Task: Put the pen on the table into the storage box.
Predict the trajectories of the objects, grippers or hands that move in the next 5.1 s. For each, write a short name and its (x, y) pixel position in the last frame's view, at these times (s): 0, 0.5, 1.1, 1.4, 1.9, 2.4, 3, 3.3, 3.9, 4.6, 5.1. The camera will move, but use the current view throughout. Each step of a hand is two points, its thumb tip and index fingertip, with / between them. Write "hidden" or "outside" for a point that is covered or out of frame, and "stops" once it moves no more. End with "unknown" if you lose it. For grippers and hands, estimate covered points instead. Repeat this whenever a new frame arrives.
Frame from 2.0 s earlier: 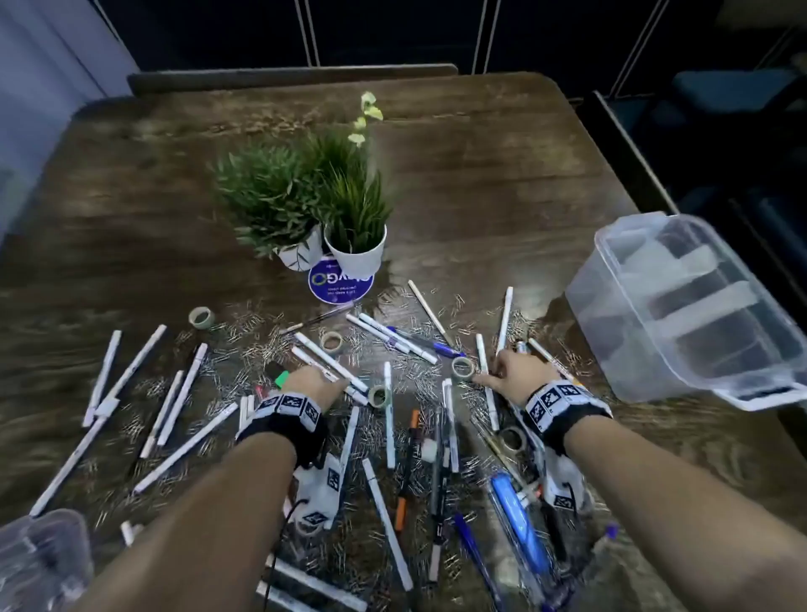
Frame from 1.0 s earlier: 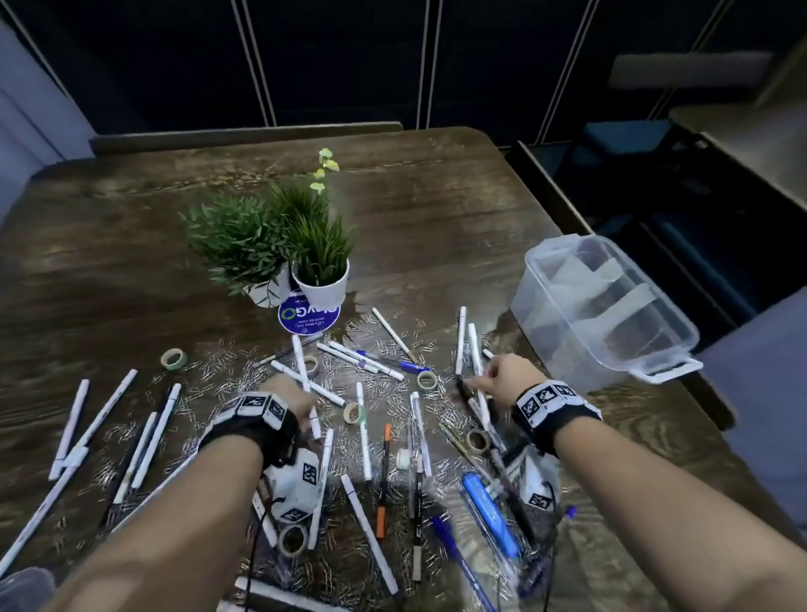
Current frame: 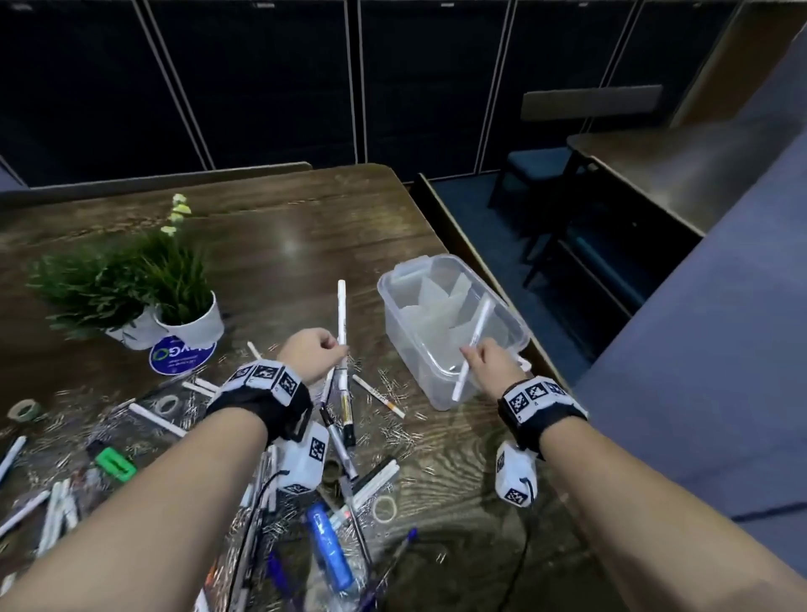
clear plastic storage box: (450, 328) (460, 323) (463, 312) (462, 318) (448, 330) stops
white pen: (342, 331) (403, 311) (472, 317) (511, 306) hidden hidden hidden hidden hidden hidden hidden
white pen: (472, 350) (519, 320) hidden hidden hidden hidden hidden hidden hidden hidden hidden
white pen: (335, 360) (335, 360) (335, 360) (335, 360) (335, 360) (335, 360) (335, 360) (331, 359) (408, 317) (498, 332) hidden
white marker with black cap: (338, 444) (338, 444) (338, 444) (338, 444) (338, 444) (338, 444) (338, 444) (338, 444) (339, 443) (341, 442) (340, 397)
left hand: (347, 344)/(335, 357) (406, 324)/(401, 336) (471, 330)/(461, 337) (450, 331)/(441, 318) (430, 355)/(419, 347) (344, 363)/(328, 356) (338, 391)/(321, 391) (328, 392)/(323, 397) (386, 365)/(385, 357) (348, 434)/(332, 443) (344, 399)/(337, 407)
right hand: (463, 345)/(474, 364) (509, 315)/(518, 334) (468, 304)/(470, 325) (501, 290)/(508, 314) (494, 318)/(502, 328) (477, 342)/(524, 308) (495, 324)/(523, 315) (492, 322)/(520, 318) (405, 312)/(405, 320) (482, 323)/(493, 338) (448, 311)/(457, 319)

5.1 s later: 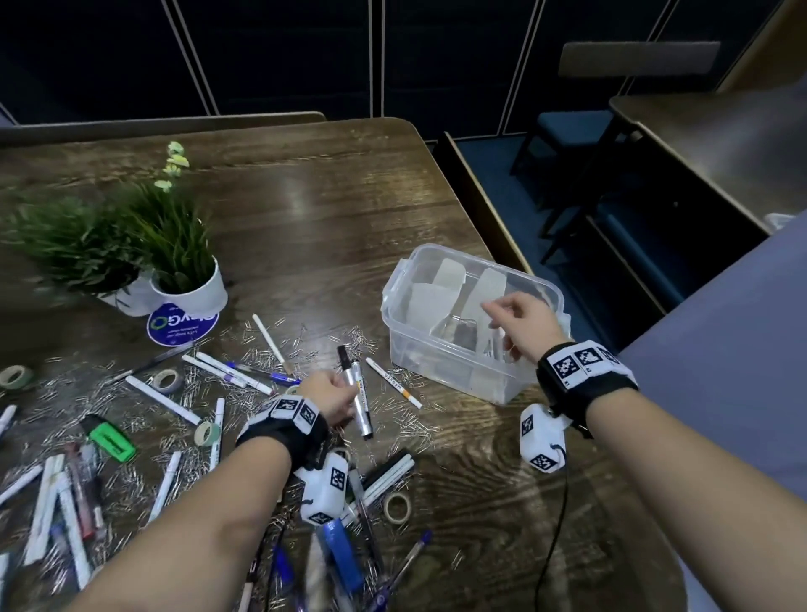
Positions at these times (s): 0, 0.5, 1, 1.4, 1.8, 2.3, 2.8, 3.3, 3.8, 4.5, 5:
white marker with black cap: (353, 386) (452, 315) (504, 339) hidden hidden hidden hidden hidden hidden hidden hidden
black marker with yellow label: (363, 401) (363, 401) (358, 385) (361, 372) (410, 324) (524, 314) (506, 349) (506, 349) (506, 349) (506, 349) hidden
white pen with orange band: (393, 382) (393, 382) (393, 382) (393, 382) (393, 382) (393, 382) (393, 381) (375, 348) (510, 310) hidden hidden
bunch of white and black pens: (382, 482) (382, 482) (382, 482) (382, 482) (382, 482) (382, 482) (382, 482) (382, 482) (382, 482) (399, 460) (378, 410)
left hand: (358, 388)/(350, 398) (382, 348)/(386, 358) (373, 401)/(357, 412) (370, 390)/(356, 399) (412, 346)/(400, 344) (399, 371)/(385, 390) (405, 385)/(388, 388) (384, 358)/(372, 371) (397, 427)/(388, 418) (403, 471)/(386, 460) (392, 390)/(370, 400)
right hand: (483, 301)/(491, 309) (447, 338)/(454, 327) (513, 322)/(525, 336) (494, 308)/(500, 320) (411, 319)/(414, 335) (518, 303)/(536, 331) (525, 312)/(538, 317) (415, 316)/(421, 314) (509, 295)/(512, 326) (531, 314)/(540, 343) (436, 370)/(446, 365)

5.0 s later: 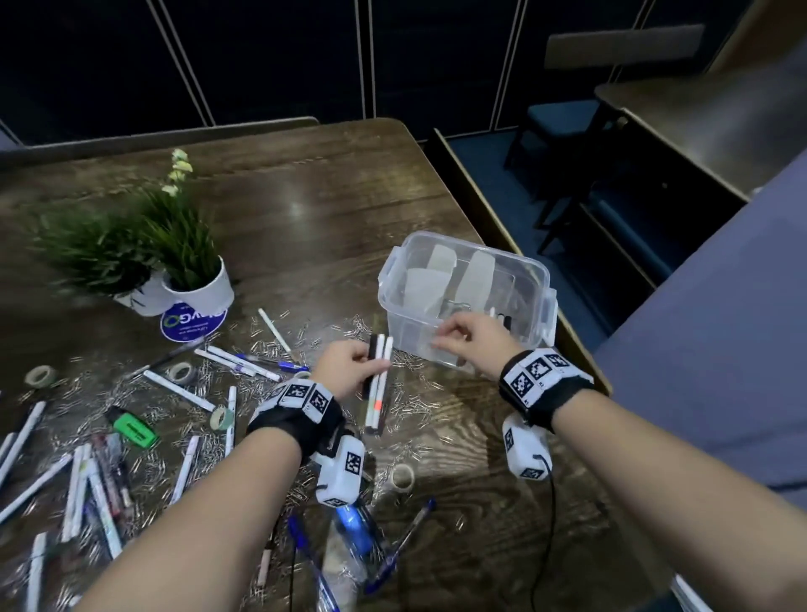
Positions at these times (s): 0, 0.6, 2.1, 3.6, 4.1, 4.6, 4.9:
bunch of white and black pens: (377, 381) (400, 336) (497, 296) hidden hidden hidden hidden
gold pen: hidden hidden hidden (333, 432) (341, 427) (366, 393) (409, 315)
white pen and clear pen bunch: hidden hidden hidden (290, 423) (291, 415) (296, 406) (289, 382)
left hand: (390, 365)/(371, 375) (411, 314)/(407, 314) (442, 324)/(422, 327) (292, 425)/(280, 437) (294, 426)/(279, 431) (301, 419)/(281, 433) (291, 392)/(279, 402)
right hand: (429, 342)/(439, 338) (477, 298)/(489, 313) (503, 264)/(501, 281) (349, 435)/(349, 424) (359, 438)/(345, 417) (384, 398)/(373, 395) (410, 327)/(406, 307)

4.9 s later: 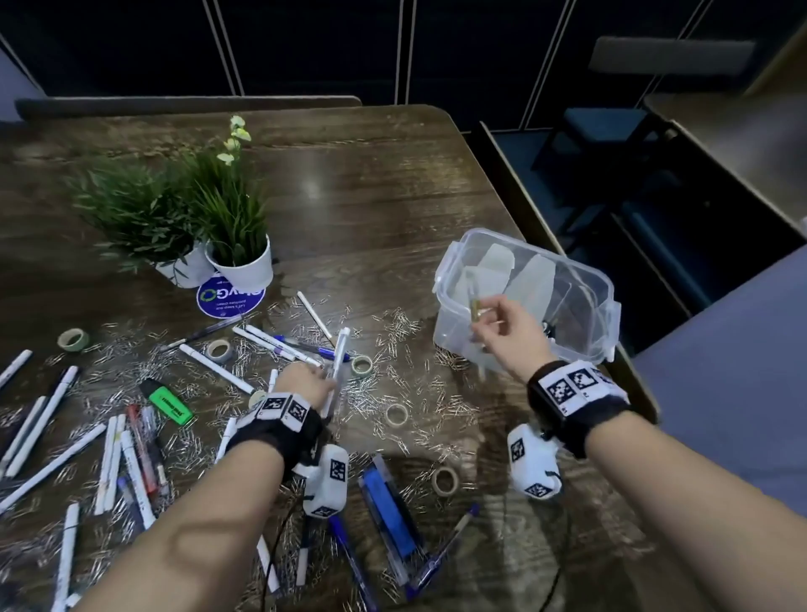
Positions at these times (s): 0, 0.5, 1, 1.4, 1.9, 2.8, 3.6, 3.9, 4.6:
gold pen: (475, 315) (524, 291) hidden hidden hidden hidden hidden hidden hidden
white pen and clear pen bunch: (335, 371) (378, 335) (475, 304) (480, 341) (492, 324) hidden hidden hidden hidden
blue highlighter: (388, 511) (388, 511) (388, 511) (388, 511) (388, 511) (388, 511) (390, 503) (388, 492) (584, 300)
black pen with beige ends: (304, 553) (304, 553) hidden hidden hidden hidden (307, 517) (301, 497) (446, 344)
left hand: (338, 382)/(326, 391) (383, 343)/(376, 350) (480, 313)/(471, 317) (497, 305)/(488, 304) (494, 287)/(479, 289) (339, 476)/(319, 480) (314, 508)/(302, 511) (309, 487)/(298, 488) (432, 362)/(432, 342)
right hand: (476, 328)/(474, 307) (520, 286)/(542, 259) (500, 281)/(496, 290) (543, 266)/(540, 276) (491, 326)/(489, 314) (456, 418)/(462, 413) (383, 515)/(403, 506) (381, 503)/(400, 497) (580, 299)/(592, 294)

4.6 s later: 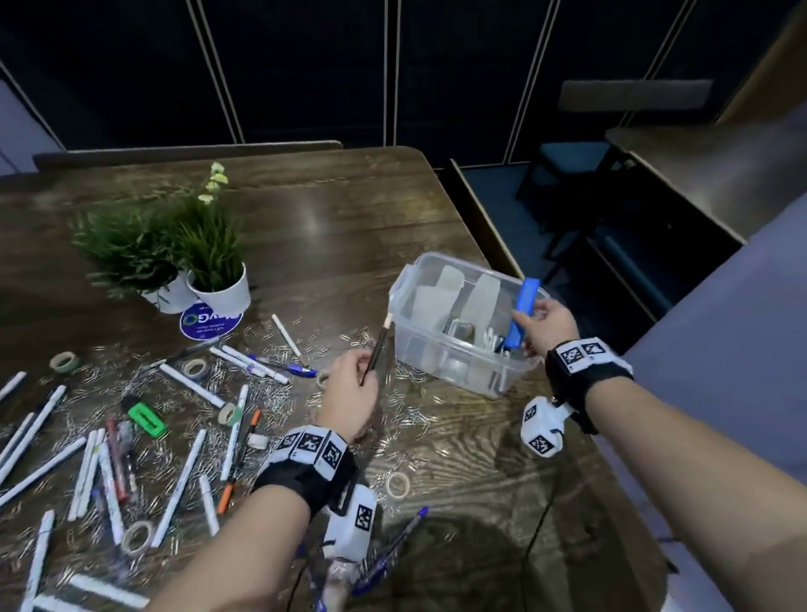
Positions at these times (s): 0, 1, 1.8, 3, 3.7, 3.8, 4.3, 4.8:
blue highlighter: (521, 313) (492, 342) stops
black pen with beige ends: (376, 350) (522, 310) hidden hidden hidden hidden hidden (503, 322)
black pen with orange ends: (240, 461) (240, 461) (255, 458) (323, 442) (381, 437) (385, 435) (449, 340) (526, 338)
white pen: (235, 432) (235, 432) (235, 432) (290, 412) (357, 407) (362, 405) (437, 308) (519, 319)
pair of white pens: (194, 496) (194, 496) (194, 496) (199, 481) (217, 460) (218, 461) (268, 411) (404, 371)
left hand: (372, 369)/(375, 352) (353, 391)/(351, 392) (209, 494)/(173, 480) (213, 481)/(195, 490) (244, 473)/(212, 487) (243, 475)/(209, 488) (280, 404)/(269, 416) (410, 356)/(398, 368)
right hand: (513, 312)/(526, 308) (517, 293)/(521, 316) (216, 462)/(240, 475) (287, 447)/(302, 444) (353, 440)/(371, 446) (357, 438)/(377, 444) (430, 340)/(444, 352) (519, 333)/(542, 347)

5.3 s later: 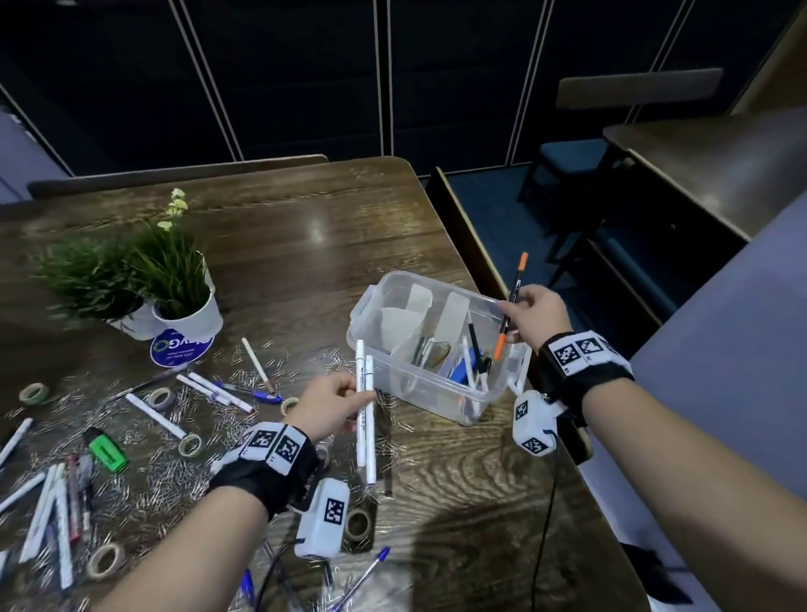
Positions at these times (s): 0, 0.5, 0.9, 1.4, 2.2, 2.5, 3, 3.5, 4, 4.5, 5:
black pen with orange ends: (511, 307) (480, 367) hidden hidden hidden hidden hidden hidden hidden hidden hidden
pair of white pens: (366, 409) (356, 363) (355, 368) (353, 371) (385, 375) (402, 357) (452, 337) (486, 340) (458, 363) hidden hidden
blue ballpoint pen: (361, 579) (361, 579) (361, 579) (361, 579) (361, 579) (361, 579) (361, 579) (361, 579) (361, 579) (361, 579) (378, 575)
left hand: (374, 394)/(361, 405) (364, 349)/(351, 359) (361, 353)/(349, 361) (359, 357)/(349, 363) (391, 360)/(385, 366) (405, 345)/(404, 343) (425, 338)/(420, 337) (397, 361)/(389, 349) (365, 364)/(357, 344) (199, 537)/(188, 532) (199, 610)/outside
right hand: (500, 305)/(508, 306) (482, 307)/(484, 320) (463, 317)/(466, 330) (465, 323)/(472, 330) (443, 316)/(446, 331) (410, 385)/(411, 371) (447, 363)/(451, 360) (480, 351)/(492, 355) (463, 346)/(475, 342) (346, 544)/(368, 527) (327, 584)/(358, 591)

